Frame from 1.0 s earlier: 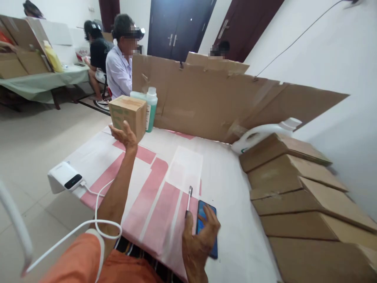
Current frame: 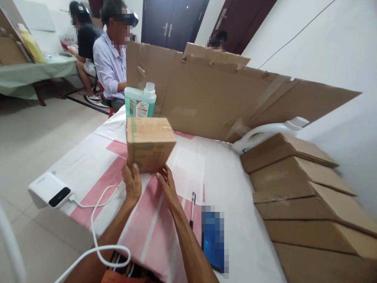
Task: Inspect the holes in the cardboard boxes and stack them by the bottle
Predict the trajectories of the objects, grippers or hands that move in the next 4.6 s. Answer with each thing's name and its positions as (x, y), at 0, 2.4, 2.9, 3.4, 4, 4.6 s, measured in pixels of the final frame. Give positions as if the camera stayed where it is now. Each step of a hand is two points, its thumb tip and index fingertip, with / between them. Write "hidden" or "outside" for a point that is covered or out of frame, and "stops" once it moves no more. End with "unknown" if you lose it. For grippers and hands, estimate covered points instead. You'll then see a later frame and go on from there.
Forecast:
green-printed coconut cardboard box: (150, 144) (180, 244) outside outside outside outside
left hand: (134, 164)/(130, 159) outside/(191, 265) (155, 237)/(152, 208) (152, 235)/(150, 213) (153, 233)/(153, 220) (143, 231)/(149, 221)

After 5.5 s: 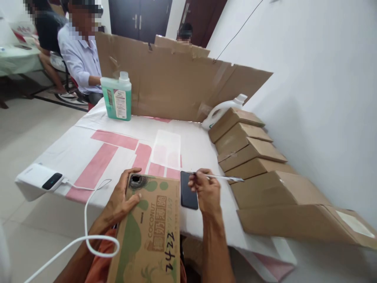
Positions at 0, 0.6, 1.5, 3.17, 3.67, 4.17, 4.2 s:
green-printed coconut cardboard box: (150, 230) (151, 245) (156, 233) hidden hidden (136, 239) (137, 237)
pen: (215, 176) (183, 201) (200, 158) (163, 177) stops
black smartphone: (188, 191) (188, 191) (188, 191) (152, 209) (147, 209) (161, 209) (166, 207)
left hand: (140, 194)/(139, 171) (153, 202)/(151, 176) (147, 201)/(148, 175) unknown
right hand: (191, 170)/(191, 177) (162, 192)/(158, 192) (184, 160)/(186, 163) (162, 218)/(147, 208) (162, 214)/(139, 213) (186, 207)/(145, 213) (192, 204)/(151, 210)

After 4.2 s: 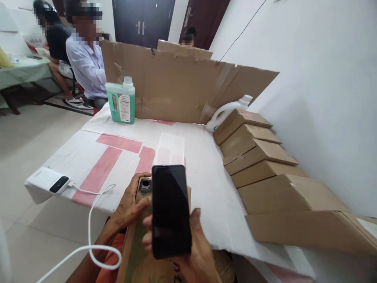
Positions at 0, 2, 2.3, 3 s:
green-printed coconut cardboard box: (141, 240) (141, 124) (116, 112) (109, 111)
black smartphone: (171, 211) (199, 183) stops
left hand: (153, 193)/(150, 176) (99, 140)/(112, 130) (92, 116)/(97, 116) unknown
right hand: (197, 208)/(155, 213) (139, 144)/(142, 137) (119, 126)/(125, 123) (126, 131)/(132, 123)

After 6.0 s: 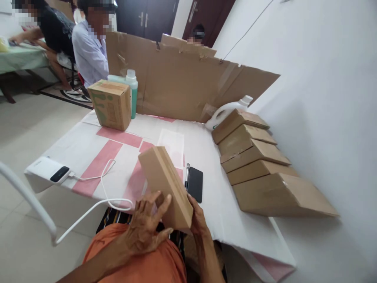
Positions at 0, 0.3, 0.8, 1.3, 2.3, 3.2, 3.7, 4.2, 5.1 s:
narrow cardboard box with white label: (166, 187) (182, 190) (171, 190) (182, 172) (153, 215) (146, 216) (149, 215) (150, 215) (152, 224)
pen: (187, 175) (187, 175) (187, 175) (187, 175) (187, 175) (187, 175) (187, 175) (180, 174) (190, 184)
left hand: (169, 226)/(168, 197) (172, 236)/(186, 231) (159, 203)/(163, 183) (164, 178)/(160, 161) (150, 172)/(153, 161) (154, 168)/(155, 164) (159, 174)/(158, 166) (160, 185)/(159, 162) (164, 190)/(160, 166)

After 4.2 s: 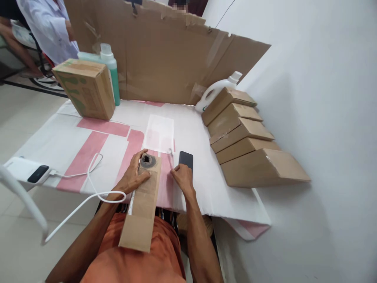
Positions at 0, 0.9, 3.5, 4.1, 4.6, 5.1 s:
narrow cardboard box with white label: (141, 204) (143, 214) hidden (139, 213) (140, 203) (134, 205)
pen: (171, 160) (173, 170) (169, 158) stops
black smartphone: (186, 163) (186, 163) (151, 179) (157, 177) (164, 173) (189, 173)
right hand: (175, 170)/(175, 172) (157, 166)/(158, 167) (164, 175)/(143, 174) (169, 169)/(147, 170) (178, 166)/(153, 168) (192, 166)/(190, 172)

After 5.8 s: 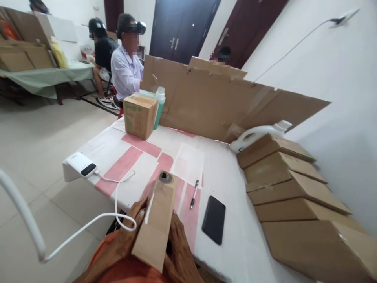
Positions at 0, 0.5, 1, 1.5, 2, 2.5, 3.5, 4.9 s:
narrow cardboard box with white label: (156, 220) (144, 148) (123, 122) (127, 119) stops
plain taped cardboard box: (315, 252) (315, 252) (315, 252) (315, 252) (315, 252) (335, 251) (170, 174) (203, 198)
left hand: (144, 214)/(145, 198) (128, 153)/(127, 145) (138, 134)/(129, 132) (142, 134)/(118, 127) (158, 144)/(138, 133) (234, 224)/(225, 194) (154, 175)/(152, 165) (182, 191)/(178, 163)

